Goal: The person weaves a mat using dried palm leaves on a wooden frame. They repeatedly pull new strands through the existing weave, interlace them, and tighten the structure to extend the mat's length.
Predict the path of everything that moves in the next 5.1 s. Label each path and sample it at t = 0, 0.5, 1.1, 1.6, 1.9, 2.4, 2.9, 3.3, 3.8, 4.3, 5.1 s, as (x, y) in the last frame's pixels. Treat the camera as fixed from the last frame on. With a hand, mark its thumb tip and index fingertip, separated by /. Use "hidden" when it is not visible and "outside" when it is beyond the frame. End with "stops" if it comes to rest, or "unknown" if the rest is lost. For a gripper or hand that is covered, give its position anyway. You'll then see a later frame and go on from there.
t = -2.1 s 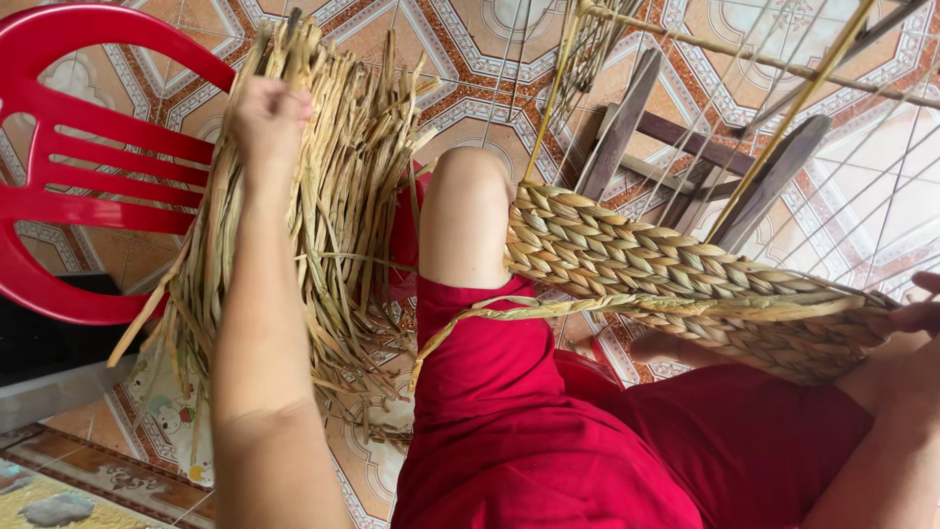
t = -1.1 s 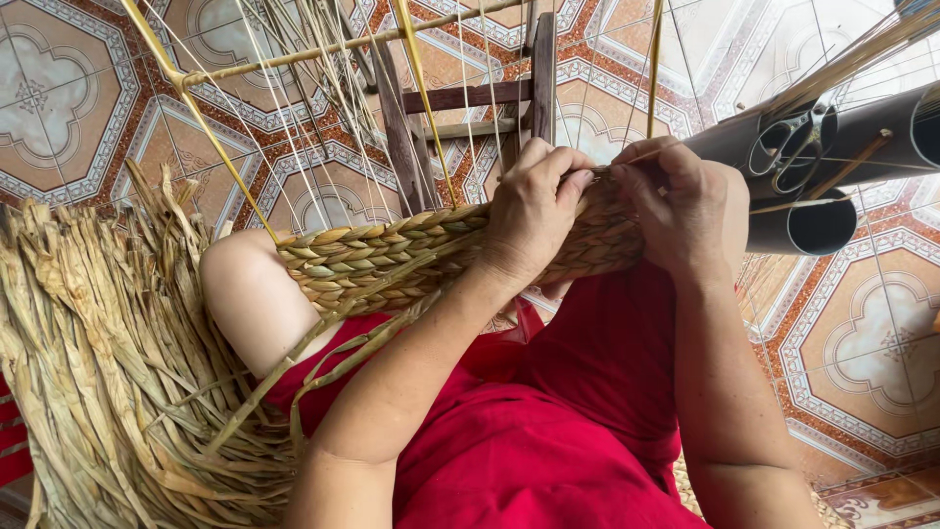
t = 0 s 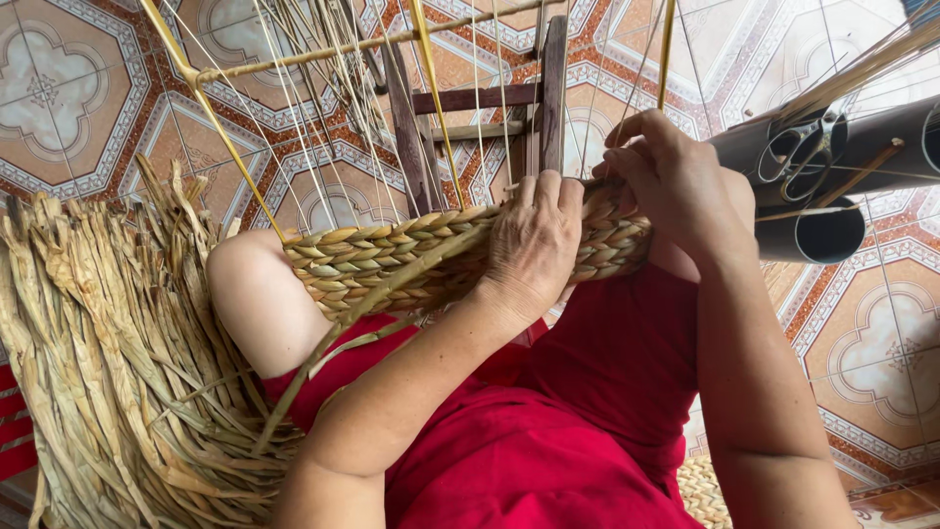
dried palm leaf strand: (385, 287) (463, 142) (500, 196) (338, 131) (282, 186) (309, 229) (458, 224) (478, 249) (311, 273) (422, 196) (460, 178)
left hand: (579, 202)/(570, 190) (459, 174)/(446, 165) (566, 98)/(590, 130) (534, 174)/(511, 104) (546, 219)/(537, 173) (544, 183)/(539, 172) (572, 123)/(565, 128) (387, 132)/(408, 32) (537, 230)/(527, 175) (419, 200)/(418, 183) (520, 114)/(546, 126)
right hand: (623, 145)/(625, 140) (579, 177)/(585, 164) (602, 160)/(597, 150) (585, 170)/(581, 149) (582, 154)/(589, 143) (578, 187)/(575, 160) (583, 167)/(589, 148) (562, 173)/(550, 165) (561, 154)/(563, 143) (544, 194)/(539, 172) (554, 166)/(565, 153)

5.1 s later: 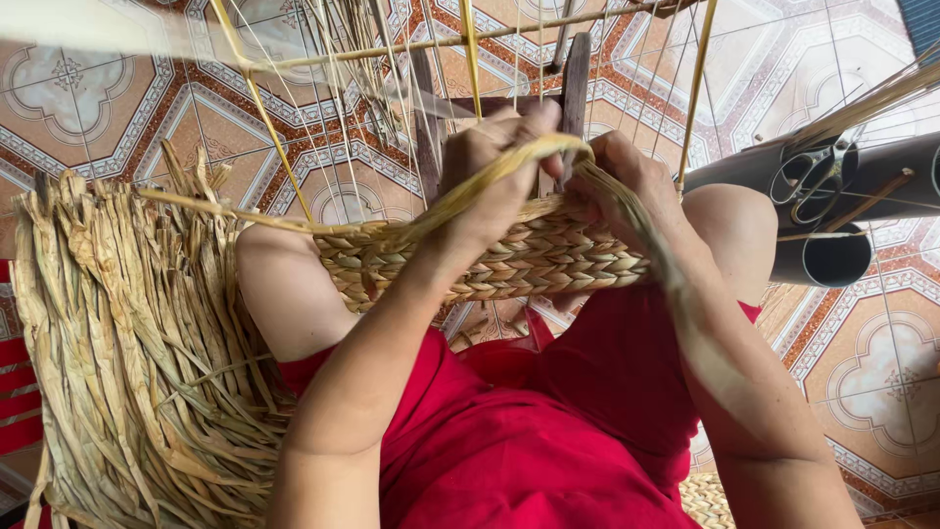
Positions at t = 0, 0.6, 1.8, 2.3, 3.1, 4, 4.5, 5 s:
dried palm leaf strand: (485, 179) (370, 137) (389, 152) (485, 279) (454, 196) (400, 139) (350, 321) (443, 221)
left hand: (551, 120)/(573, 133) (474, 197)/(465, 197) (534, 199)/(517, 199) (480, 125)/(524, 118) (479, 205)/(477, 185) (442, 190)/(413, 94) (481, 270)/(472, 216) (445, 230)/(455, 212)
right hand: (576, 173)/(587, 161) (563, 175)/(568, 167) (550, 183)/(555, 169) (548, 177)/(547, 170) (517, 206)/(517, 182) (513, 189)/(512, 184) (521, 172)/(530, 164) (503, 221)/(494, 180)

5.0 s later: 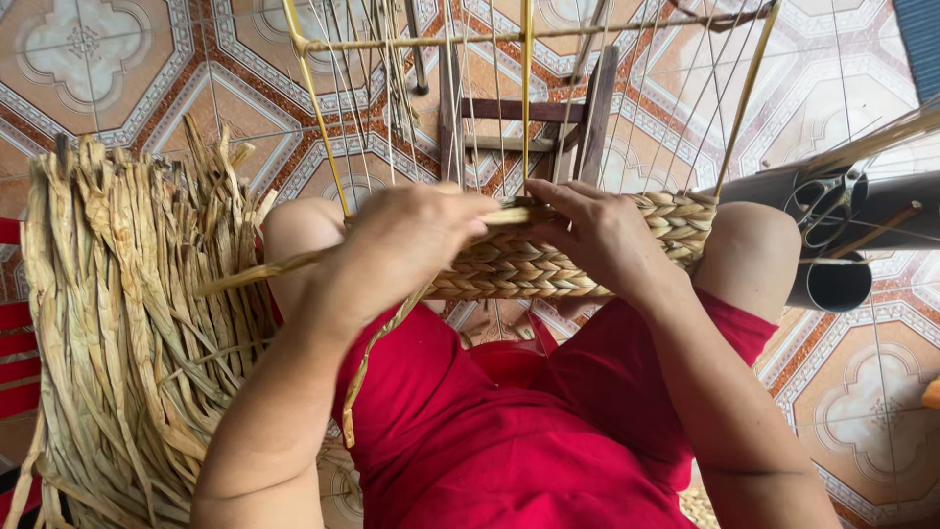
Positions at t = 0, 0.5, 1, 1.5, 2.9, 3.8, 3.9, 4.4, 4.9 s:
dried palm leaf strand: (477, 219) (534, 107) (528, 93) (423, 230) (452, 152) (329, 243) (332, 245) (364, 256) (366, 177)
left hand: (481, 227)/(492, 211) (524, 228)/(518, 202) (530, 145)/(510, 118) (391, 234)/(393, 228) (511, 177)/(523, 152) (485, 248)/(492, 208) (473, 230)/(489, 208) (472, 204)/(477, 208) (482, 199)/(454, 206)
right hand: (535, 224)/(531, 183) (550, 178)/(561, 149) (532, 177)/(535, 179) (649, 151)/(631, 150) (550, 195)/(543, 177) (528, 189)/(530, 173) (542, 182)/(539, 176) (506, 201)/(506, 194) (504, 197)/(509, 180)

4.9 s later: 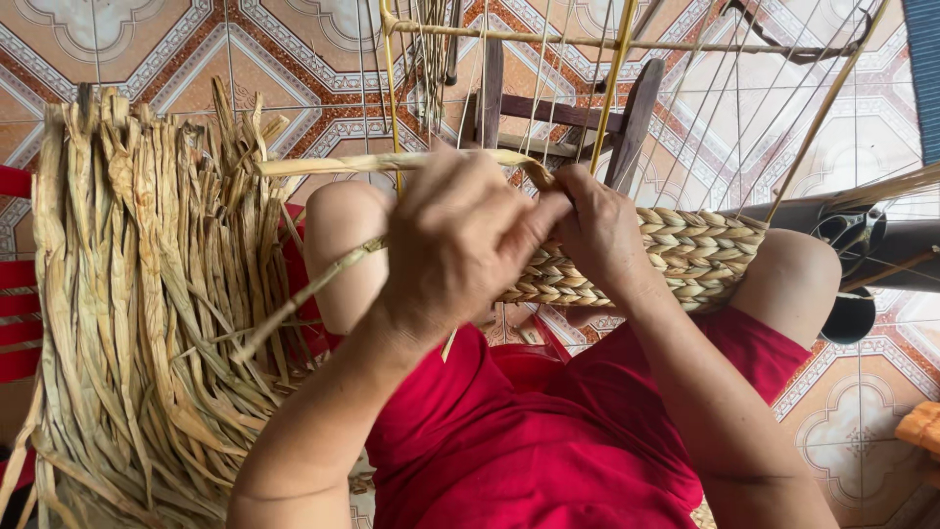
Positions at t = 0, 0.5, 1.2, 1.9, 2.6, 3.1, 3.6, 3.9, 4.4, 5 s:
dried palm leaf strand: (419, 160) (514, 139) (396, 206) (544, 161) (395, 203) (361, 232) (495, 133) (508, 124) (443, 222) (447, 152)
left hand: (548, 198)/(513, 202) (540, 183)/(561, 187) (494, 232)/(494, 223) (520, 165)/(515, 167) (471, 199)/(464, 187) (475, 229)/(488, 212) (507, 194)/(510, 191) (507, 178)/(512, 179) (481, 235)/(449, 206) (466, 222)/(430, 202)
right hand: (550, 198)/(559, 181) (563, 193)/(546, 180) (546, 200)/(548, 181) (554, 188)/(558, 159) (524, 200)/(524, 190) (537, 190)/(539, 179) (522, 189)/(525, 182) (521, 186)/(522, 176) (511, 180)/(520, 177) (485, 189)/(497, 176)

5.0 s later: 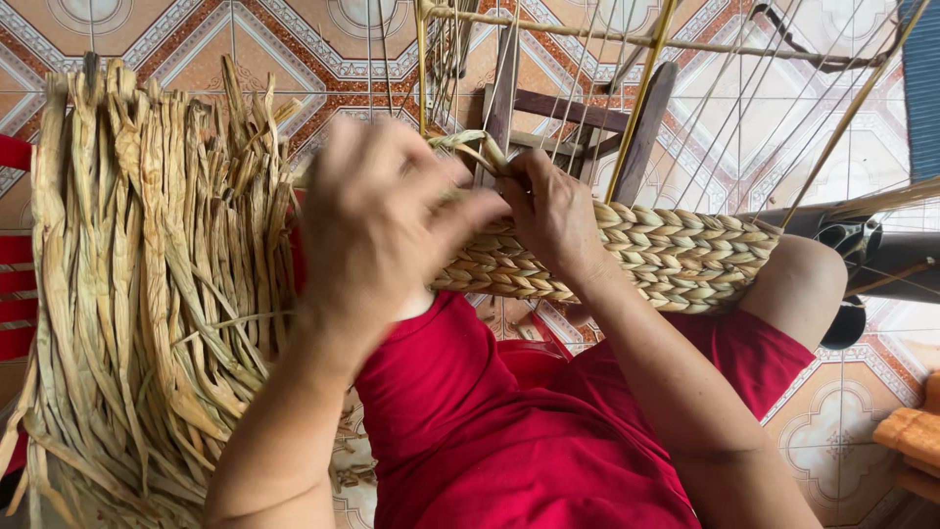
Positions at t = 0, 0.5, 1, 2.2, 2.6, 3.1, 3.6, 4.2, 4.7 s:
dried palm leaf strand: (470, 143) (515, 142) (366, 172) (474, 135) (446, 197) (376, 188) (383, 104) (344, 139) (335, 192)
left hand: (489, 215)/(453, 193) (499, 143)/(519, 152) (465, 212)/(458, 184) (487, 165)/(484, 168) (438, 194)/(408, 182) (436, 199)/(438, 187) (430, 203)/(396, 209) (444, 177)/(425, 144) (427, 202)/(425, 198)
right hand: (504, 183)/(516, 170) (521, 171)/(522, 169) (506, 173)/(514, 165) (493, 173)/(495, 170) (479, 169)/(482, 162) (458, 213)/(451, 173) (457, 173)/(460, 165) (460, 175)/(453, 170) (467, 153)/(466, 150)

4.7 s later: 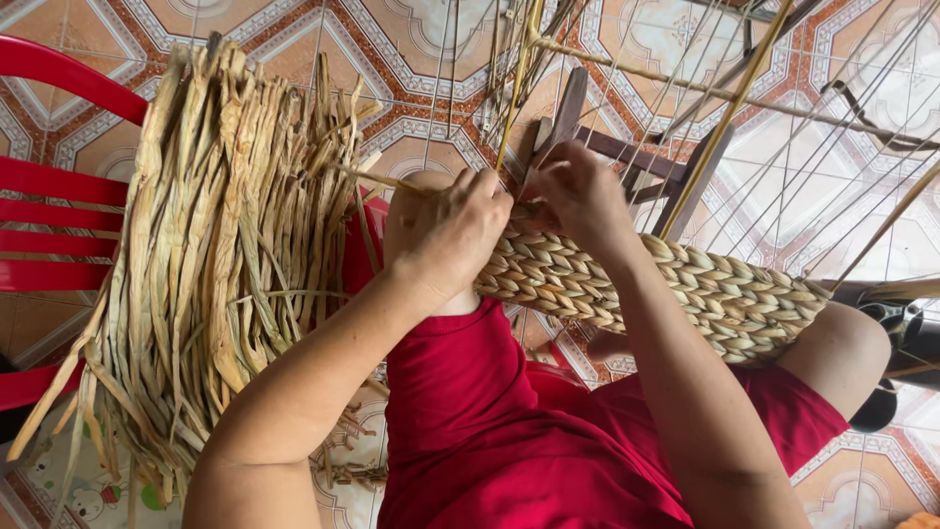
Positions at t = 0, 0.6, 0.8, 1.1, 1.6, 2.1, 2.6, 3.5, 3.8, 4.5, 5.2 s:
dried palm leaf strand: (411, 187) (498, 141) (511, 139) (486, 143) (432, 159) (438, 168) (480, 182) (484, 178) (481, 179) (499, 198) (516, 166)
left hand: (495, 210)/(493, 207) (495, 191)/(482, 169) (489, 161)/(492, 133) (487, 165)/(492, 158) (429, 184)/(405, 172) (464, 227)/(451, 215) (466, 184)/(455, 176) (477, 197)/(478, 168) (481, 191)/(470, 181) (475, 198)/(480, 181) (501, 184)/(500, 177)
right hand: (541, 171)/(540, 168) (511, 179)/(517, 171) (520, 171)/(531, 165) (504, 179)/(505, 184) (462, 152)/(482, 157) (459, 170)/(468, 166) (488, 178)/(483, 159) (496, 181)/(488, 186) (503, 174)/(491, 166) (563, 210)/(552, 200) (536, 181)/(533, 171)

